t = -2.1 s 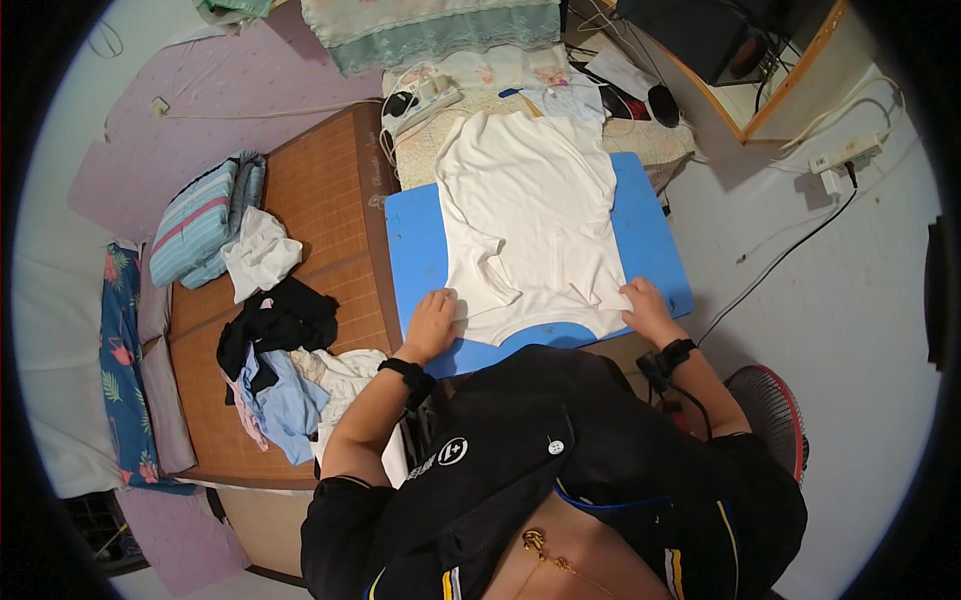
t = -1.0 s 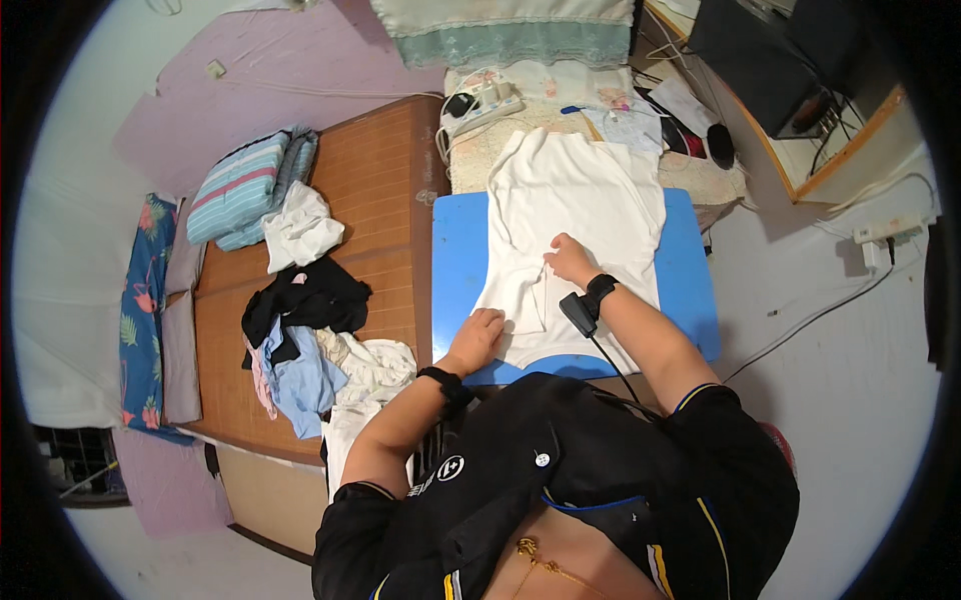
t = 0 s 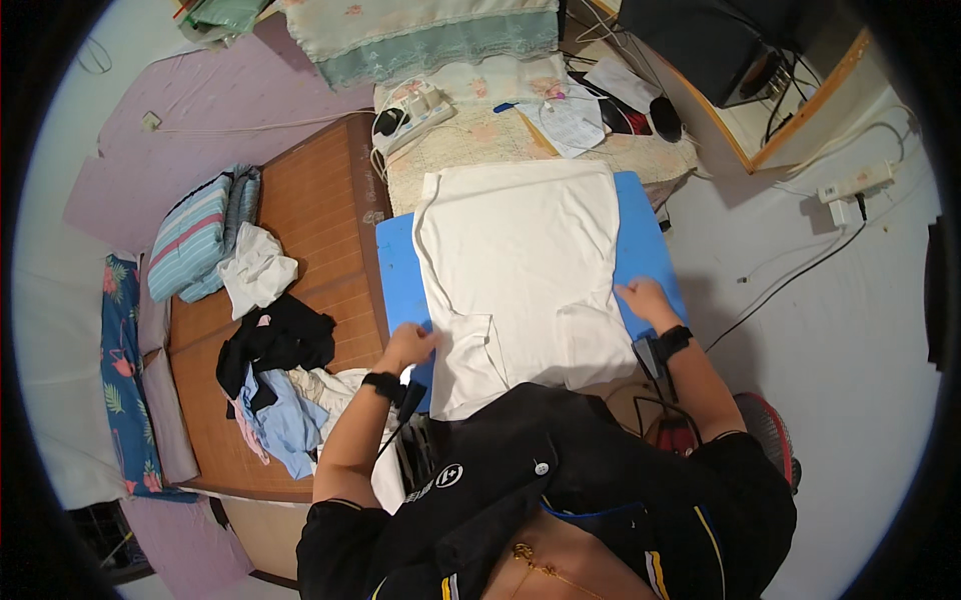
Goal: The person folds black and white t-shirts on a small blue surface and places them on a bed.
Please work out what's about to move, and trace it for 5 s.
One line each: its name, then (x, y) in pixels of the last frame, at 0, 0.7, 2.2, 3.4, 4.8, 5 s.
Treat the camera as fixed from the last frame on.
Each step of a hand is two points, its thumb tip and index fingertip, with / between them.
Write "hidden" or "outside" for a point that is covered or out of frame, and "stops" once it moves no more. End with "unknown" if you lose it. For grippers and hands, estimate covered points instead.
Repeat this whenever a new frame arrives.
left hand: (440, 334)/(425, 349) (402, 236)/(388, 232) (431, 278)/(436, 253) (447, 386)/(456, 368) (432, 280)/(435, 296) (444, 302)/(440, 319)
right hand: (616, 290)/(631, 297) (626, 216)/(631, 212) (605, 253)/(601, 243) (641, 347)/(639, 346) (616, 250)/(625, 246) (607, 261)/(613, 269)

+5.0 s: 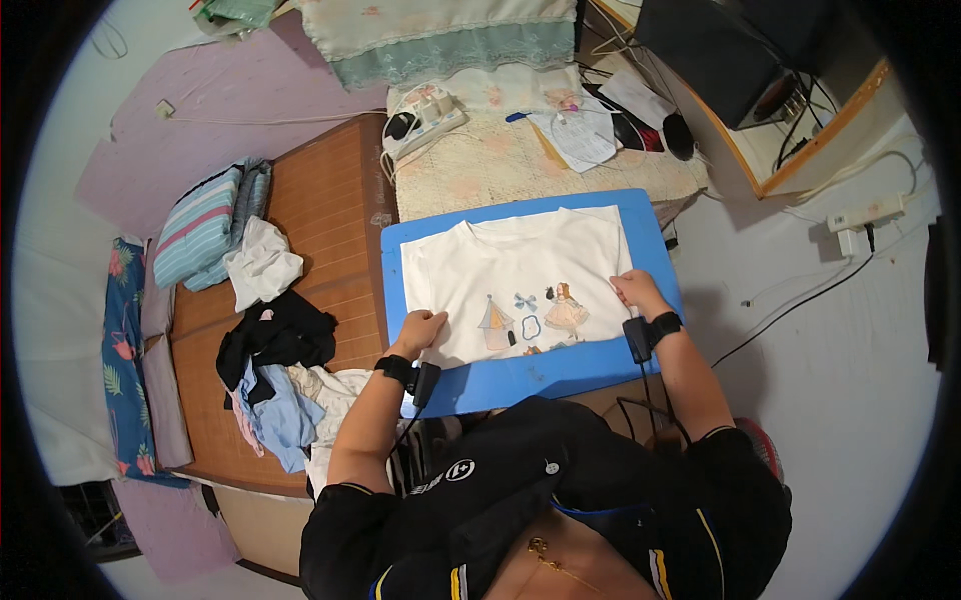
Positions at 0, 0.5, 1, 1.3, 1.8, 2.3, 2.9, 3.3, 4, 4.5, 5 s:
white printed t-shirt: (518, 283) (522, 291) (521, 294) (520, 297) (519, 297) (516, 302) (463, 301) (445, 307) (448, 312) (446, 310) (444, 294)
left hand: (447, 310)/(441, 326) (442, 341)/(435, 352) (441, 345)/(426, 345) (426, 347)/(415, 352) (409, 357)/(406, 355) (408, 369)/(402, 376) (418, 370)/(411, 370) (410, 372)/(414, 372) (409, 364)/(413, 369) (401, 363)/(392, 363) (343, 244)/(352, 230)
right hand: (614, 280)/(618, 288) (619, 303)/(627, 309) (617, 328)/(619, 330) (637, 337)/(647, 343) (632, 345)/(638, 351) (633, 337)/(641, 347) (433, 339)/(437, 331) (413, 369)/(407, 344) (509, 378)/(499, 363) (517, 365)/(504, 355) (558, 237)/(545, 237)

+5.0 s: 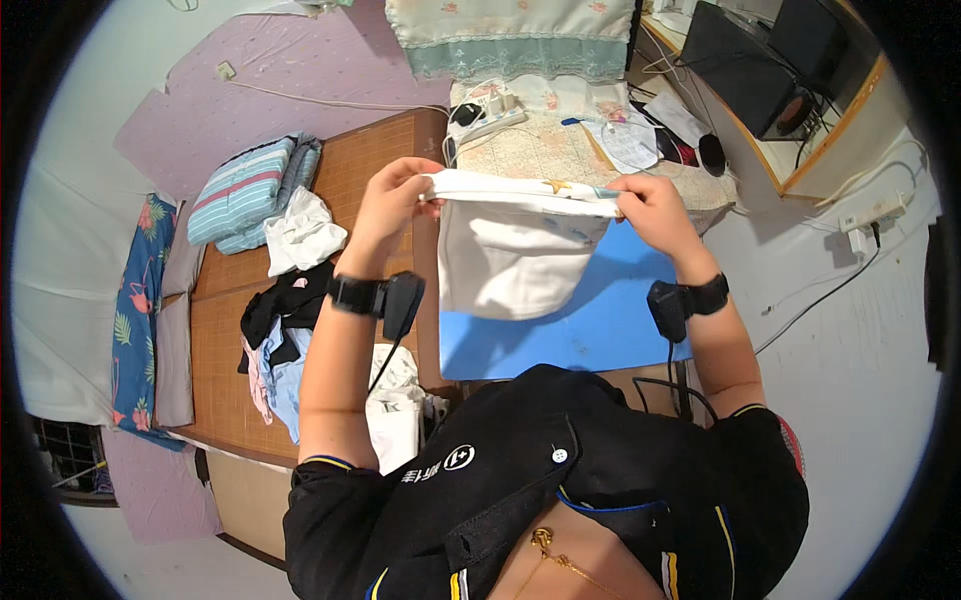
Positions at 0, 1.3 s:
white printed t-shirt: (518, 240) (545, 276)
left hand: (433, 182)/(441, 173) (502, 299)/(496, 305)
right hand: (621, 200)/(609, 202) (584, 258)/(589, 250)

